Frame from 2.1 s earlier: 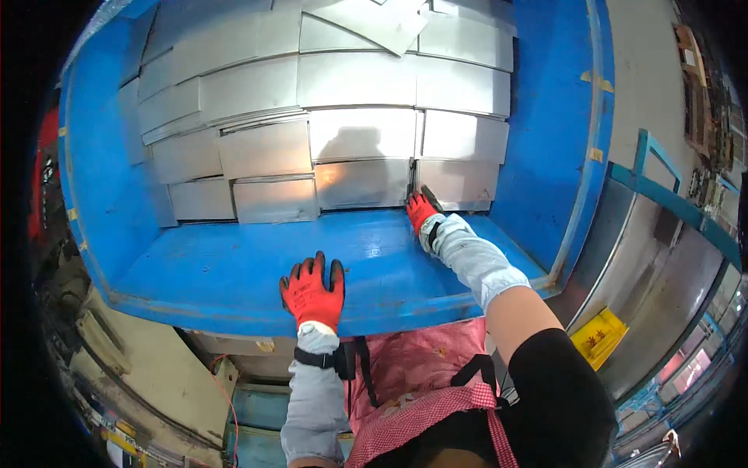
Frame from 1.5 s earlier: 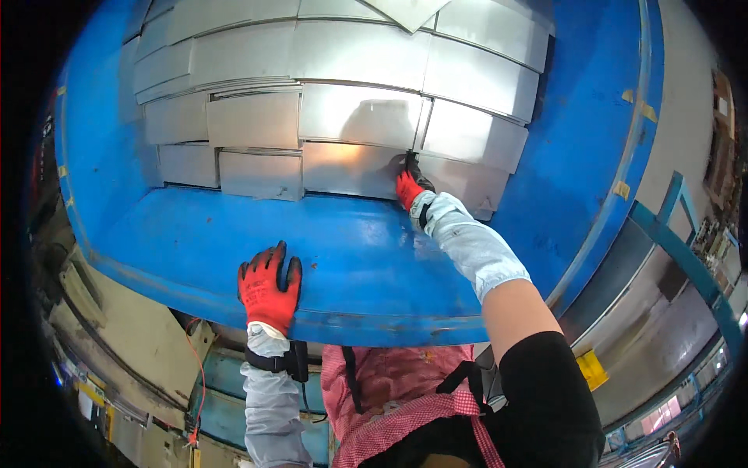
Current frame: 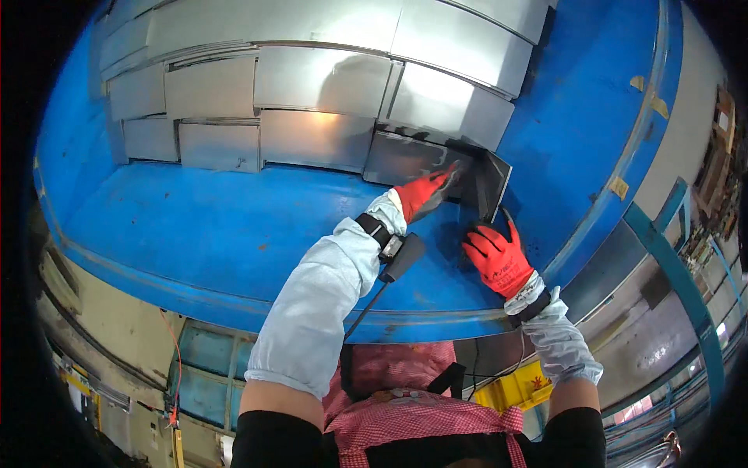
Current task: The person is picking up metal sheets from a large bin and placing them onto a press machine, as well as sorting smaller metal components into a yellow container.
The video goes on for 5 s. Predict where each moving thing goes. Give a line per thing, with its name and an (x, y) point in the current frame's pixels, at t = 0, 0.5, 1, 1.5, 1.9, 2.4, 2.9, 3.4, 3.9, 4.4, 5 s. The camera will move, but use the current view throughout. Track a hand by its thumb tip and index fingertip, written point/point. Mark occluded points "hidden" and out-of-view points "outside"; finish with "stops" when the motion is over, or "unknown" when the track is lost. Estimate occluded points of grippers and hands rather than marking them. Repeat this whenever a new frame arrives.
stack of rectangular metal sheets: (485, 187) (487, 192) (490, 196) (479, 188) (475, 183) (467, 193) (496, 198) (473, 194) (416, 183) (411, 168) (386, 170)
left hand: (448, 197)/(461, 168) (435, 189)/(444, 163) (448, 209)/(462, 187) (479, 210)/(482, 188) (477, 217)/(474, 183) (480, 241)/(441, 180) (505, 246)/(475, 197) (473, 233)/(447, 181) (414, 187)/(399, 169) (368, 154)/(364, 140) (341, 175)/(337, 156)
right hand: (478, 262)/(467, 246) (486, 265)/(471, 249) (487, 263)/(470, 247) (460, 272)/(444, 243) (493, 161)/(485, 145) (490, 223)/(482, 206) (511, 195)/(511, 174) (495, 173)/(489, 155) (431, 173)/(432, 149) (469, 207)/(477, 193) (461, 155)/(461, 147)

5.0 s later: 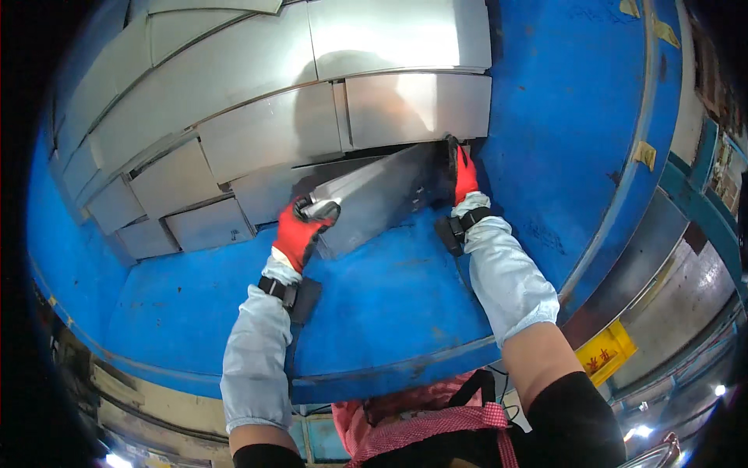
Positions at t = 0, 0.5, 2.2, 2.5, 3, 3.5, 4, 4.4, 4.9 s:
stack of rectangular metal sheets: (376, 197) (399, 207) (618, 391) (664, 333) (660, 322) (651, 304) (583, 349) (535, 374) (598, 321)
left hand: (330, 219)/(320, 199) (361, 250)/(355, 220) (613, 429)/(649, 401) (677, 323)/(699, 302) (691, 303)/(693, 286) (674, 269)/(686, 258) (650, 324)/(616, 302) (574, 340)/(529, 322) (609, 299)/(593, 280)
right hand: (454, 148)/(453, 138) (453, 169)/(453, 153) (614, 380)/(627, 355) (649, 352)/(657, 332) (646, 339)/(655, 320) (642, 331)/(644, 307) (599, 341)/(590, 324) (575, 371)/(566, 361) (632, 324)/(630, 307)

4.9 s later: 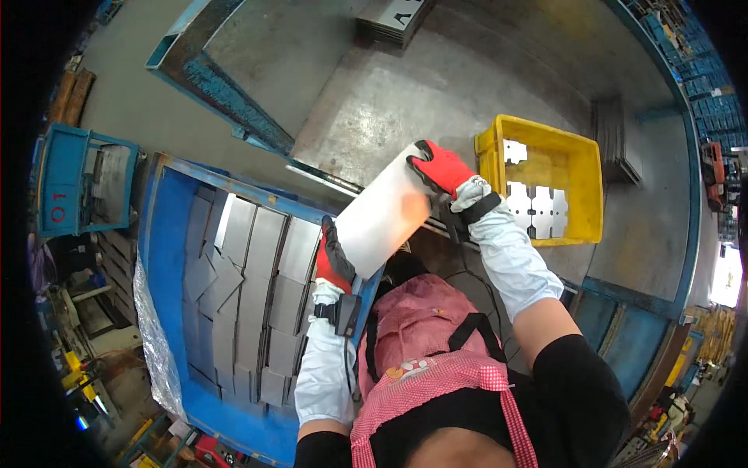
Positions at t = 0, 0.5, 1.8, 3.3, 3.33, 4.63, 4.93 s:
stack of rectangular metal sheets: (381, 212) (388, 207) (392, 208) (387, 204) (388, 204) (385, 190) (390, 189)
left hand: (327, 226)/(348, 215) (331, 224)/(357, 216) (338, 249)/(364, 231) (341, 251)/(363, 229) (341, 250)/(363, 229) (341, 252)/(361, 235) (347, 248)/(363, 233)
right hand: (413, 160)/(423, 146) (430, 182)/(452, 162) (457, 208)/(476, 199) (430, 178)/(457, 163) (431, 179)/(457, 165) (457, 193)/(458, 189) (442, 216)/(439, 211)

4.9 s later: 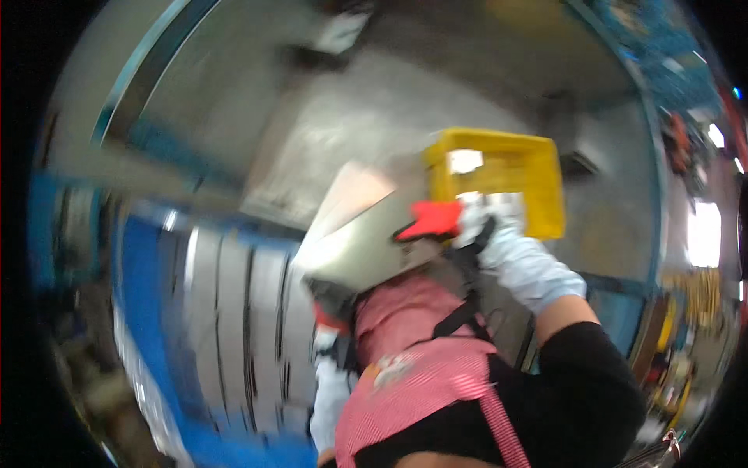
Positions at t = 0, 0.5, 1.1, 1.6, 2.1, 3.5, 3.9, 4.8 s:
stack of rectangular metal sheets: (345, 213) (342, 214) (350, 224) (350, 196) (368, 192) stops
metal sheet with A-shaped cutout: (368, 243) (376, 250) (502, 247) (538, 255) (537, 287) (591, 152) (598, 132) hidden
left hand: (310, 280)/(324, 261) (327, 284)/(324, 264) (308, 270)/(333, 252) (332, 242)/(346, 240) (494, 257)/(510, 221) (585, 153)/(583, 148) (576, 167)/(564, 144) (341, 264)/(319, 256)
right hand: (397, 239)/(395, 232) (400, 260)/(390, 246) (536, 294)/(543, 275) (569, 294)/(564, 279) (562, 308)/(556, 292) (606, 184)/(606, 181) (575, 179)/(579, 172) (568, 156)/(567, 147)

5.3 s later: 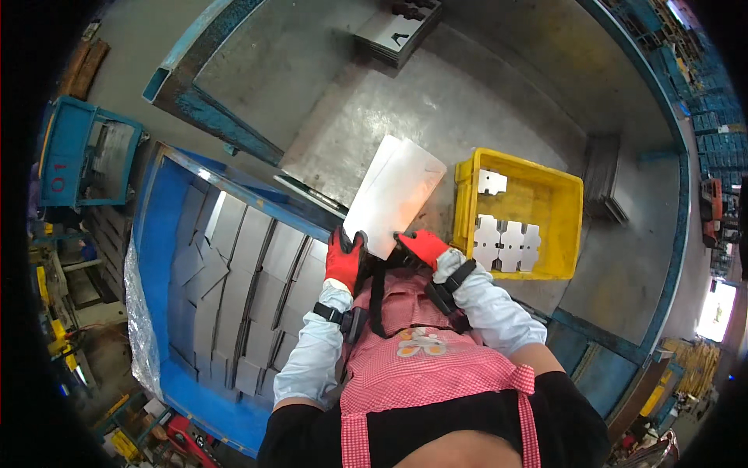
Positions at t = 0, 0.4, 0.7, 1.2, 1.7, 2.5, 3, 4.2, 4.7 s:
metal sheet with A-shaped cutout: hidden hidden hidden hidden hidden (374, 202) (381, 202) (331, 228) (352, 231)
metal sheet with A-shaped cutout: hidden hidden hidden hidden hidden hidden hidden (437, 185) (418, 200)
left hand: (360, 237)/(339, 227) (352, 239)/(351, 234) (359, 242)/(340, 221) (369, 251)/(360, 234) (408, 214)/(389, 197) (363, 226)/(362, 213) (371, 225)/(373, 210) (323, 240)/(323, 238) (341, 247)/(343, 244)
right hand: (397, 244)/(404, 242) (399, 233)/(406, 242) (407, 240)/(409, 236) (407, 253)/(413, 264) (383, 258)/(398, 251) (391, 234)/(400, 214) (378, 251)/(401, 213) (447, 229)/(445, 210) (441, 230)/(435, 216)

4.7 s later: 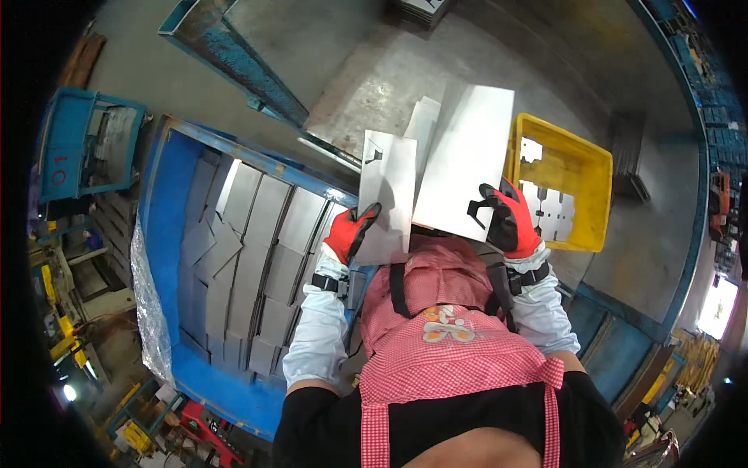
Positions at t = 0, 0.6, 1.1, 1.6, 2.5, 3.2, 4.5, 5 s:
metal sheet with A-shaped cutout: (386, 197) (387, 198) (391, 199) (385, 201) (394, 197) (385, 194) (428, 186) (528, 182)
metal sheet with A-shaped cutout: (465, 161) (480, 192) (431, 182) (423, 173) (389, 193) (385, 192) (429, 184) (529, 180)
left hand: (374, 213)/(375, 210) (374, 214)/(375, 208) (375, 221)/(383, 206) (379, 229)/(380, 215) (381, 222)/(381, 204) (389, 212)/(387, 212) (377, 207)/(379, 183) (514, 197)/(518, 183)
right hand: (490, 193)/(482, 179) (503, 202)/(507, 174) (464, 193)/(450, 177) (429, 214)/(423, 184) (400, 144)/(403, 136) (410, 222)/(415, 197) (452, 196)/(439, 190) (563, 236)/(554, 204)

